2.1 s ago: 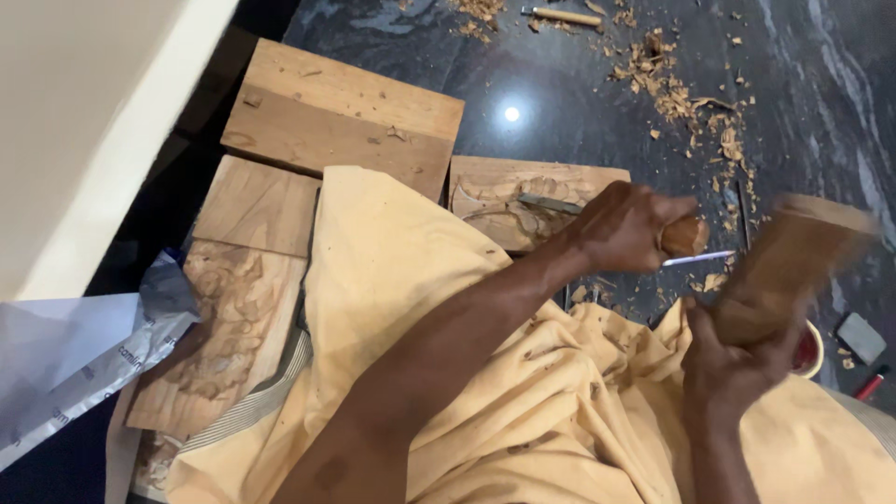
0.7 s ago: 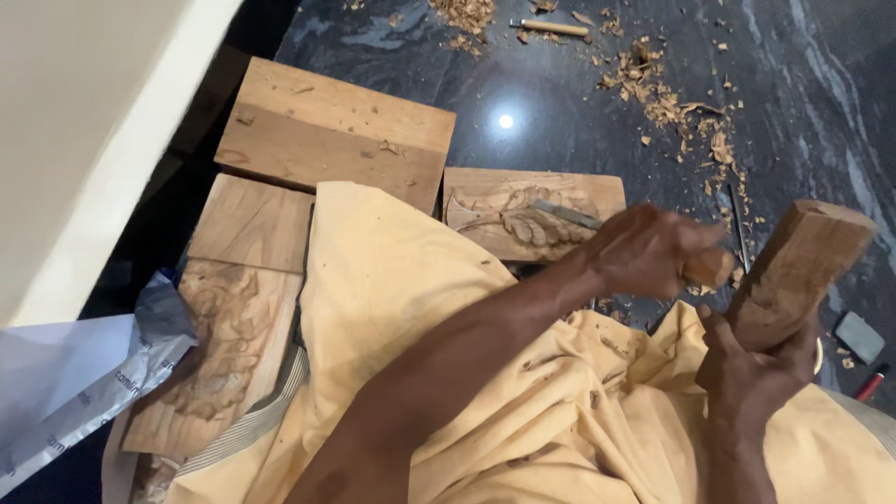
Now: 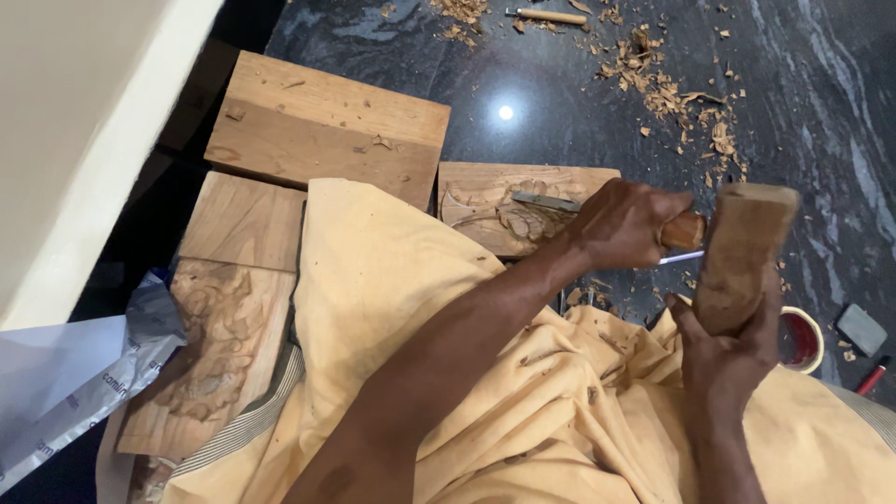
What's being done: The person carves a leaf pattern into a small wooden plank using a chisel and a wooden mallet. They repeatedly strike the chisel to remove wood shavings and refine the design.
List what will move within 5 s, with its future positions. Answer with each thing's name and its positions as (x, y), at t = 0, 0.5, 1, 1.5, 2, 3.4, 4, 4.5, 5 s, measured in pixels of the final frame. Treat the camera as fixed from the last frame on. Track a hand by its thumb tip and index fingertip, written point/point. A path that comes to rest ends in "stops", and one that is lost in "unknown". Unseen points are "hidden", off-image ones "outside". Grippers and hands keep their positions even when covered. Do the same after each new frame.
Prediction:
flat chisel with wooden handle: (610, 214) (608, 216) (607, 217) (608, 220) (627, 223) (618, 210) (616, 207) (606, 195) (613, 216)
wooden block mallet: (738, 272) (748, 276) (737, 274) (807, 284) (788, 281) (772, 257) (769, 258) (738, 251) (777, 269)
left hand: (679, 243)/(675, 225) (653, 235)/(669, 225) (671, 237)/(672, 228) (658, 241)/(671, 229) (665, 240)/(692, 236) (672, 224)/(688, 208) (663, 224)/(695, 185) (655, 214)/(687, 169) (682, 237)/(671, 223)
right hand: (676, 301)/(763, 270) (680, 304)/(761, 274) (674, 302)/(758, 274) (706, 302)/(779, 285) (703, 298)/(770, 283) (692, 284)/(765, 253) (696, 289)/(766, 259) (685, 290)/(764, 253) (708, 298)/(787, 267)

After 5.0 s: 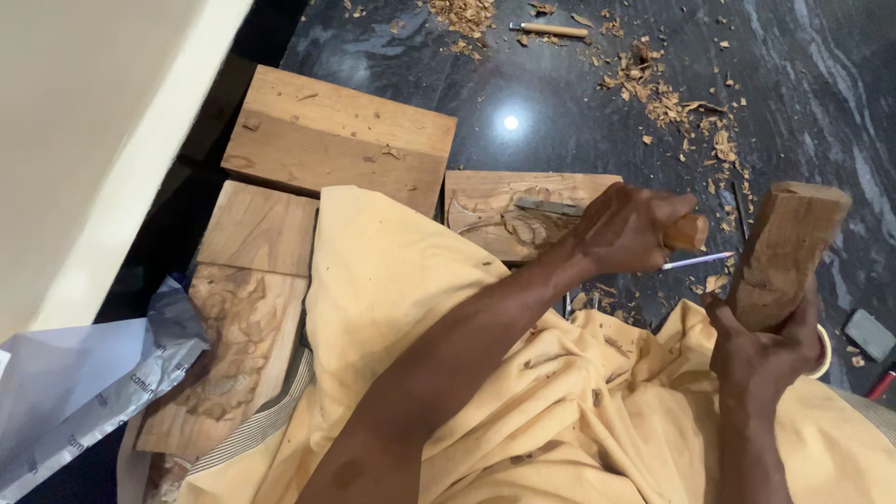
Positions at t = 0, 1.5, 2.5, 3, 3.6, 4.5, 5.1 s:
flat chisel with wooden handle: (613, 218) (629, 215) (499, 155) (543, 194) (638, 244) (624, 225) (609, 148)
wooden block mallet: (777, 269) (777, 268) (675, 409) (634, 440) (754, 375) (723, 332) (721, 335)
left hand: (682, 238)/(671, 224) (708, 241)/(695, 219) (530, 106)/(517, 88) (609, 195)/(591, 131) (678, 266)/(736, 221) (691, 252)/(711, 193) (673, 116)/(651, 64)
right hand: (709, 298)/(787, 267) (705, 292)/(777, 265) (650, 426)/(651, 411) (613, 459)/(606, 449) (720, 399)/(721, 381) (685, 349)/(692, 348) (682, 352)/(686, 348)

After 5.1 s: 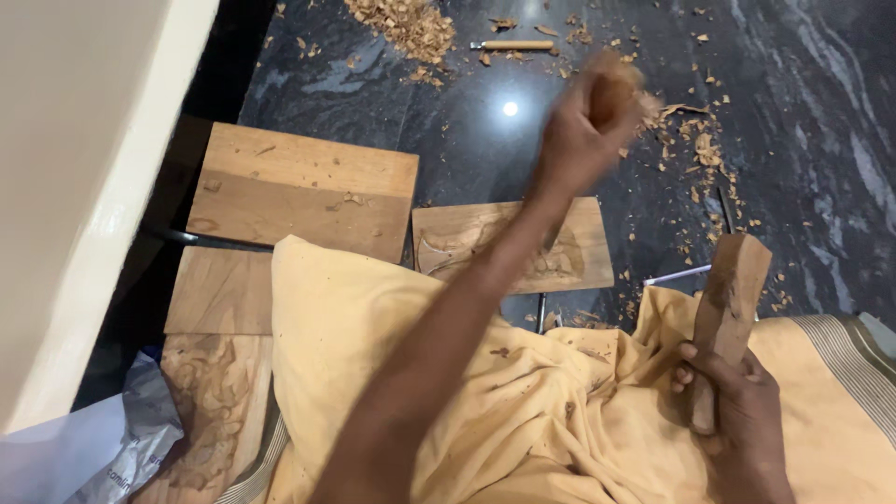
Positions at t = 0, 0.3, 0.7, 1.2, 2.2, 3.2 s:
flat chisel with wooden handle: (587, 151) (499, 113) (512, 116) (515, 123) (538, 134) (550, 138)
left hand: (646, 113)/(617, 60) (531, 44)/(519, 33) (525, 28)/(525, 60) (536, 42)/(530, 70) (578, 88)/(563, 68) (591, 91)/(577, 70)
right hand: (688, 349)/(692, 344) (688, 348)/(690, 344) (686, 346)/(693, 337) (685, 343)/(693, 337) (663, 53)/(673, 46) (676, 74)/(700, 57)

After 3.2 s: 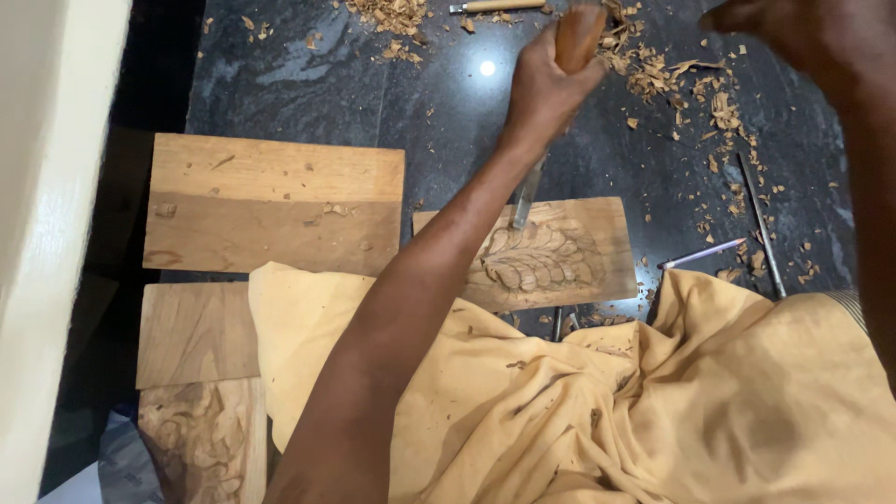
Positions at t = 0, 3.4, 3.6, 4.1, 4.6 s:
flat chisel with wooden handle: (552, 118) (555, 121) (547, 119) (556, 126) (599, 147)
wooden block mallet: hidden (713, 36) (782, 38) (806, 81) (784, 86)
left hand: (599, 59)/(581, 34) (601, 80)/(590, 46) (604, 54)/(580, 39) (619, 63)/(596, 38) (661, 118)/(664, 66)
right hand: (698, 32)/(725, 10) (693, 70)/(731, 1) (716, 72)/(770, 5) (750, 131)/(827, 56) (731, 112)/(804, 32)

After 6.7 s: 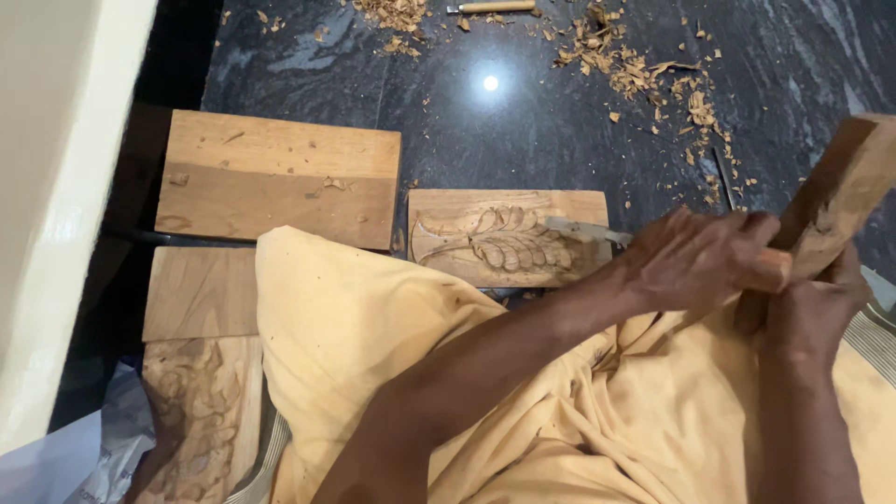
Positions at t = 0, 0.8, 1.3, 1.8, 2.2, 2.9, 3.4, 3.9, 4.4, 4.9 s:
flat chisel with wooden handle: (669, 248) (615, 203) (610, 196) (600, 205) (598, 209) (631, 219) (599, 202) (595, 208) (584, 218) (605, 238)
wooden block mallet: (819, 217) (800, 216) (766, 208) (747, 214) (732, 231) (801, 241) (781, 244) (751, 244) (724, 262) (792, 262)
left hand: (755, 290)/(770, 261) (676, 192)/(676, 173) (662, 188)/(677, 151) (654, 206)/(664, 183) (648, 211)/(660, 192) (683, 249)/(699, 226) (670, 220)/(674, 192) (656, 232)/(668, 204) (635, 249)/(651, 225) (654, 280)/(662, 258)
right hand: (775, 242)/(807, 222) (737, 246)/(783, 229) (716, 248)/(778, 225) (694, 256)/(759, 223) (685, 270)/(740, 238) (711, 277)/(777, 262) (700, 283)/(760, 265) (694, 280)/(767, 260) (665, 301)/(752, 267) (693, 297)/(786, 271)

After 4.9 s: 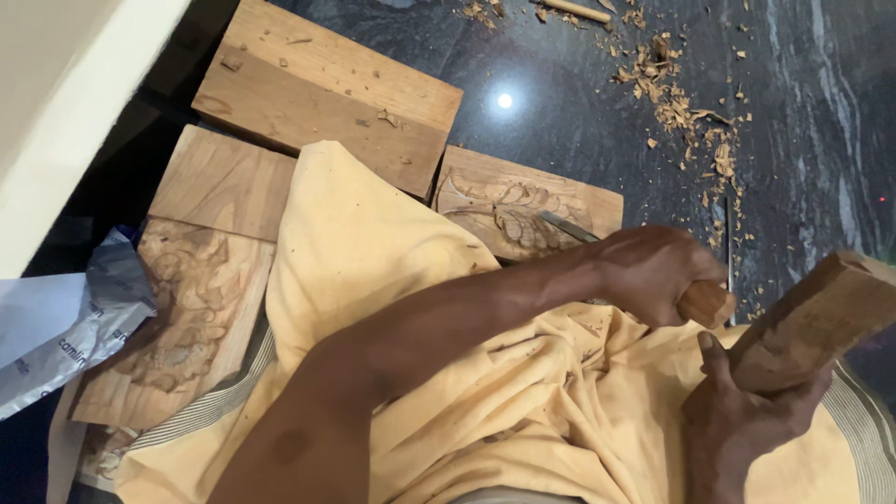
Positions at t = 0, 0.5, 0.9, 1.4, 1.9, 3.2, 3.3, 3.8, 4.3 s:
flat chisel with wooden handle: (637, 262) (622, 231) (622, 231) (619, 236) (620, 227) (640, 205) (636, 201) (636, 202) (646, 197)
wooden block mallet: (804, 330) (792, 328) (789, 328) (784, 315) (794, 321) (809, 307) (817, 306) (800, 264) (804, 267)
left hand: (671, 313)/(685, 294) (674, 281)/(670, 258) (666, 276)/(679, 254) (676, 286)/(687, 265) (669, 275)/(679, 251) (690, 219)/(710, 191) (685, 210)/(705, 184) (683, 212)/(704, 187) (698, 209)/(720, 184)
right hand: (700, 339)/(795, 337) (692, 343)/(781, 336) (687, 337)/(797, 328) (680, 329)/(800, 324) (690, 335)/(815, 330) (722, 320)/(803, 319) (737, 304)/(823, 308) (714, 281)/(763, 281) (722, 285)/(797, 270)

